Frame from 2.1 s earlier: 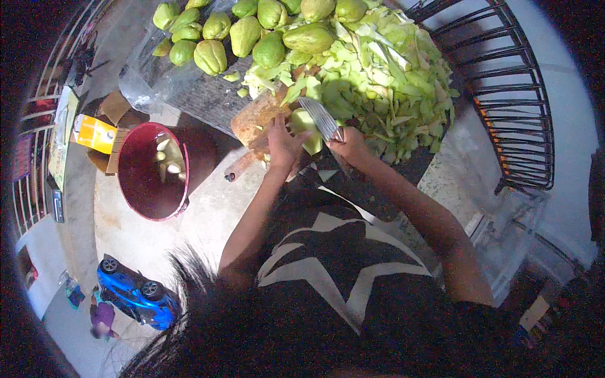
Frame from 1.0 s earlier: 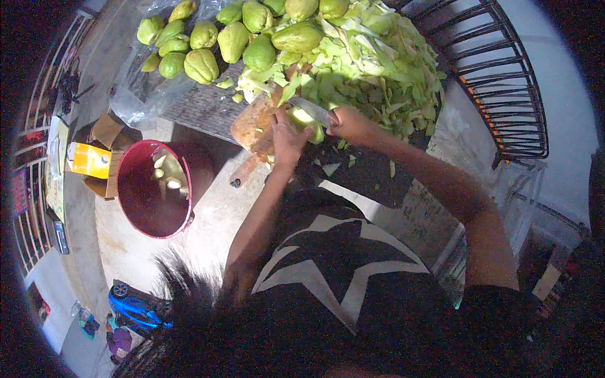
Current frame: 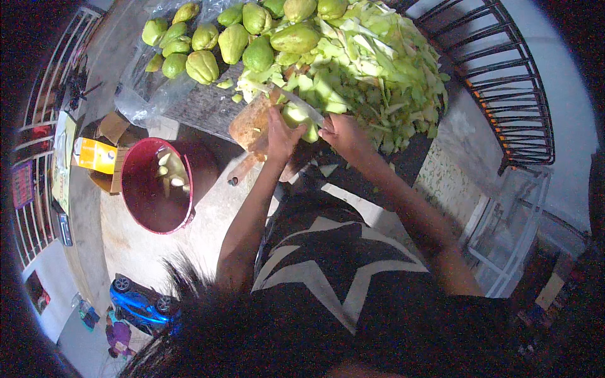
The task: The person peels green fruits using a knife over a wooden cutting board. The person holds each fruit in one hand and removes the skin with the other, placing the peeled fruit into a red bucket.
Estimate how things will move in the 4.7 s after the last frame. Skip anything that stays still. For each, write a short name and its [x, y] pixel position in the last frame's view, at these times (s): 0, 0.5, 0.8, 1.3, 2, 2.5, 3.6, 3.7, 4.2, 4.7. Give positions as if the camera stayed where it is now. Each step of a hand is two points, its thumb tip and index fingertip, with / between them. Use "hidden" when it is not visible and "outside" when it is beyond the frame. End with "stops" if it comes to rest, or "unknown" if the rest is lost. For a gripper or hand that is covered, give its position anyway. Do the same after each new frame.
steel cleaver knife: [304, 108] [307, 115] [306, 118] [307, 119] [307, 141] [310, 115] [329, 132] [330, 124] [325, 175] [360, 108]
peeled chayote half: [298, 121] [295, 123] [296, 122] [300, 125] [300, 125] [288, 139] [295, 140] [291, 149] [301, 154] [355, 174]
peeled chayote half: [310, 118] [308, 116] [306, 114] [321, 102] stops
left hand: [304, 128]/[278, 106] [303, 129]/[282, 109] [304, 129]/[282, 111] [285, 91]/[260, 78] [305, 100]/[299, 84] [276, 123]/[263, 108] [305, 142]/[294, 124] [301, 148]/[293, 128] [304, 154]/[301, 125] [346, 181]/[348, 145]
right hand: [317, 131]/[327, 125] [317, 139]/[331, 141] [316, 139]/[330, 141] [316, 138]/[321, 136] [308, 151]/[314, 142] [324, 134]/[330, 124] [333, 154]/[341, 152] [345, 157]/[353, 153] [364, 187]/[370, 187] [392, 129]/[395, 125]

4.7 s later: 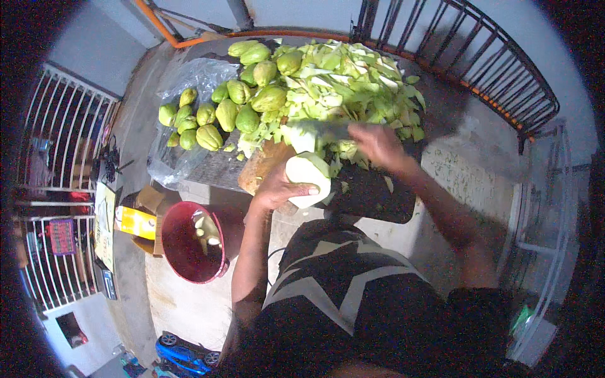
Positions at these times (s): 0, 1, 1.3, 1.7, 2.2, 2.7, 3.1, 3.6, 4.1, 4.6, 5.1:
steel cleaver knife: [320, 132] [292, 156] [283, 150] [328, 105] [290, 150] [325, 103] [293, 149] [292, 141] [301, 142] [321, 114] [307, 138]
peeled chayote half: [308, 178] [274, 136] [267, 133] [260, 159] [262, 139] [259, 158] [256, 140] [259, 161] [260, 157] [267, 165] [262, 156]
left hand: [315, 191]/[314, 164] [286, 157]/[269, 141] [277, 158]/[264, 144] [284, 151]/[272, 139] [278, 163]/[269, 147] [286, 157]/[270, 140] [276, 162]/[271, 151] [275, 161]/[271, 148] [282, 161]/[266, 144] [288, 167]/[262, 151] [236, 149]/[256, 136]
right hand: [352, 140]/[355, 136] [327, 169]/[325, 161] [315, 161]/[314, 156] [353, 127]/[357, 121] [328, 156]/[326, 149] [353, 119]/[355, 112] [336, 155]/[335, 148] [331, 146]/[328, 139] [338, 155]/[337, 144] [344, 131]/[346, 125] [311, 160]/[316, 168]

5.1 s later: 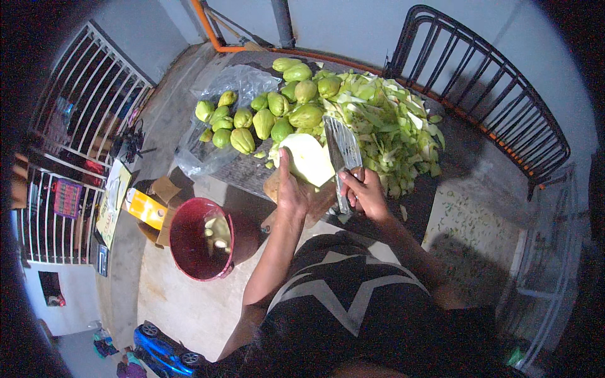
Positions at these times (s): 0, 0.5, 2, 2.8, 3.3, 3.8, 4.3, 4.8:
steel cleaver knife: [342, 154] [354, 149] [339, 175] [334, 172] [327, 169] [326, 170] [321, 169] [317, 167]
peeled chayote half: [307, 158] [323, 162] [286, 142] [283, 143] [270, 140] [274, 138] [273, 137] [267, 135]
left hand: [280, 150]/[297, 144] [312, 168]/[312, 156] [261, 138]/[275, 130] [270, 134]/[287, 125] [249, 130]/[273, 120] [259, 128]/[277, 120] [259, 128]/[278, 120] [250, 124]/[271, 115]
right hand: [343, 174]/[345, 182] [348, 170]/[350, 174] [358, 197]/[359, 186] [354, 192]/[359, 190] [345, 188]/[350, 185] [348, 185]/[363, 199] [341, 187]/[357, 199] [335, 187]/[335, 179]

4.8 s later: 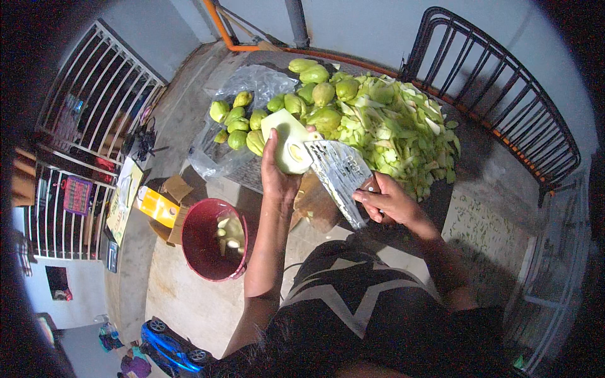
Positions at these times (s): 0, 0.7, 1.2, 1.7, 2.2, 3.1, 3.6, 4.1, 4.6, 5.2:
steel cleaver knife: [338, 176] [337, 176] [345, 164] [357, 165] [356, 166] [351, 164] [329, 169] [319, 168] [319, 173] [339, 162]
peeled chayote half: [287, 142] [292, 141] [305, 129] [305, 125] [309, 126] [292, 131] [284, 128] [267, 127] [266, 134] [278, 133]
left hand: [270, 131]/[291, 121] [271, 128]/[293, 120] [281, 118]/[309, 110] [272, 117]/[308, 103] [281, 110]/[305, 103] [262, 120]/[288, 110] [260, 129]/[277, 108] [246, 143]/[246, 120] [240, 144]/[257, 116] [241, 129]/[271, 107]
right hand: [356, 196]/[355, 188] [353, 198]/[350, 183] [365, 187]/[368, 175] [370, 196]/[377, 196] [374, 194]/[376, 191] [367, 194]/[374, 182] [356, 198]/[363, 187] [343, 199]/[353, 188] [355, 200]/[355, 184] [357, 189]/[357, 181]

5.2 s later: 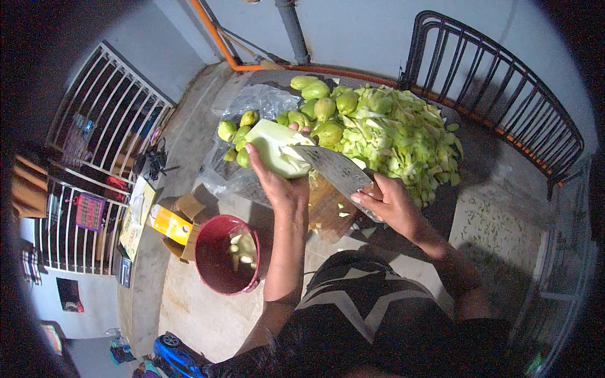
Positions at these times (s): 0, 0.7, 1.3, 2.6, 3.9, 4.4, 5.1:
steel cleaver knife: [337, 172] [336, 181] [326, 174] [331, 174] [357, 172] [349, 169] [333, 173]
peeled chayote half: [280, 148] [283, 144] [277, 144] [277, 146] [309, 133] [308, 138] [293, 136]
left hand: [246, 146]/[272, 125] [250, 143]/[273, 124] [253, 153]/[263, 127] [247, 150]/[269, 125] [290, 123]/[311, 114] [297, 128]/[306, 122] [283, 132]/[272, 128]
right hand: [355, 196]/[355, 189] [370, 208]/[372, 195] [359, 200]/[362, 188] [345, 200]/[346, 183] [372, 194]/[379, 197] [362, 193]/[366, 187] [355, 198]/[362, 188]

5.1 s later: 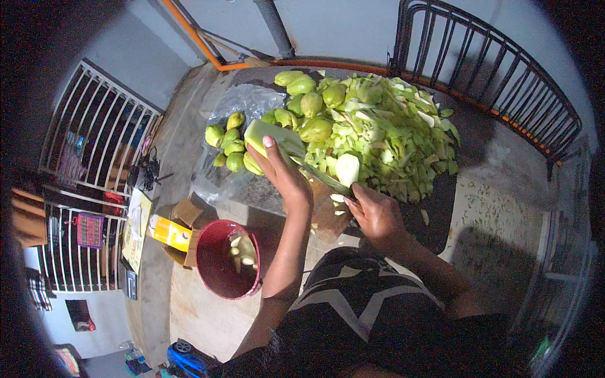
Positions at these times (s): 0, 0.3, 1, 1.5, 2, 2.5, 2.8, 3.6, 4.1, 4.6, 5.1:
steel cleaver knife: [322, 178] [317, 174] [353, 168] [350, 165] [347, 166] [342, 165] [342, 166] [340, 171] [343, 166] [346, 163] [349, 162]
peeled chayote half: [276, 143] [275, 145] [276, 135] [277, 129] [288, 123] [287, 127] [284, 131] [288, 135] [290, 131] stops
left hand: [264, 142]/[255, 135] [263, 146]/[250, 141] [245, 135]/[265, 113] [245, 130]/[267, 106] [261, 117]/[288, 98] [263, 118]/[287, 105] [259, 123]/[283, 108] [257, 127]/[289, 111] [264, 121]/[294, 107] [259, 125]/[291, 108] [270, 120]/[294, 106]
right hand: [347, 202]/[354, 191] [343, 201]/[344, 186] [365, 195]/[373, 193] [362, 194]/[367, 186] [361, 196]/[373, 198] [359, 192]/[367, 188] [360, 190]/[365, 183] [358, 199]/[362, 187] [362, 193]/[361, 183] [365, 193]/[369, 186] [367, 189]/[371, 180]

